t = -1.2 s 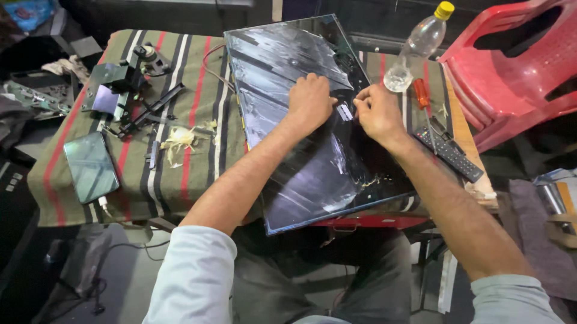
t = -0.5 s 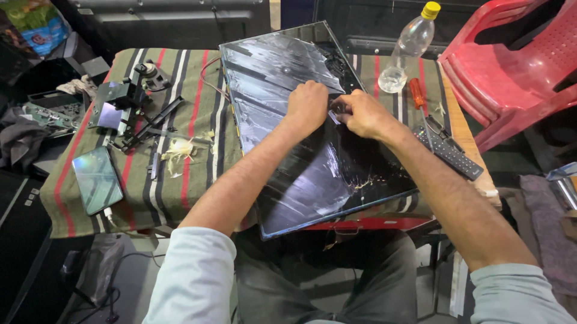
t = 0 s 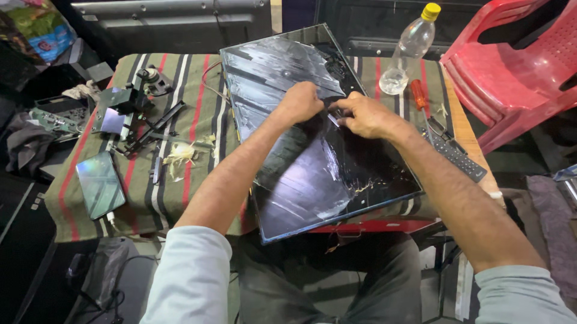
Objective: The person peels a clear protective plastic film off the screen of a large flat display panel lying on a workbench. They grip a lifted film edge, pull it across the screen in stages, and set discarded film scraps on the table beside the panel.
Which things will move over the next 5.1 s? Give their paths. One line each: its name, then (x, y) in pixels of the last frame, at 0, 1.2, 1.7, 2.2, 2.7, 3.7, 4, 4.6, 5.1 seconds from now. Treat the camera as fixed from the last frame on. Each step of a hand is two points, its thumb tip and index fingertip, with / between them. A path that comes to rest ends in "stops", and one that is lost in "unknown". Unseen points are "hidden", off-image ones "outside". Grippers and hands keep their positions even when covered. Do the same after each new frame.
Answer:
small silvery razor blade: (334, 119) (336, 119) (345, 116) (355, 109) (354, 109) (365, 101) (368, 104) (367, 102) (360, 92)
small yellowish film scrap: hidden (321, 104) (331, 104) (323, 96) (262, 99) (189, 142) (194, 145) hidden hidden
left hand: (329, 98)/(319, 98) (256, 78)/(260, 76) (336, 102)/(317, 92) (330, 91)/(321, 89) (274, 93)/(266, 99) (189, 137)/(190, 133) (191, 145)/(190, 137) (192, 147)/(191, 141) (258, 111)/(251, 106)
right hand: (334, 122)/(326, 107) (337, 126)/(326, 109) (337, 110)/(340, 102) (347, 102)/(347, 96) (348, 102)/(348, 100) (359, 92)/(355, 86) (360, 98)/(360, 95) (358, 94)/(361, 96) (350, 84)/(355, 85)

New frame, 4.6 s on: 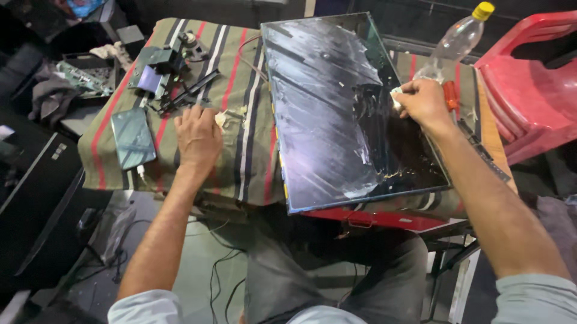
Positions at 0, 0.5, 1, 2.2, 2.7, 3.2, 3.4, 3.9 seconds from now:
left hand: (217, 118)/(217, 111) (287, 91)/(281, 85) (339, 115)/(339, 88) (345, 116)/(346, 87) (345, 118)/(345, 89) (356, 104)/(353, 81) (387, 96)/(387, 73) (384, 87)/(377, 79)
right hand: (388, 89)/(390, 91) (381, 78)/(385, 79) (385, 83)/(390, 85) (387, 83)/(387, 88) (386, 80)/(385, 89) (390, 91)/(387, 99) (396, 89)/(397, 96) (384, 90)/(385, 96)

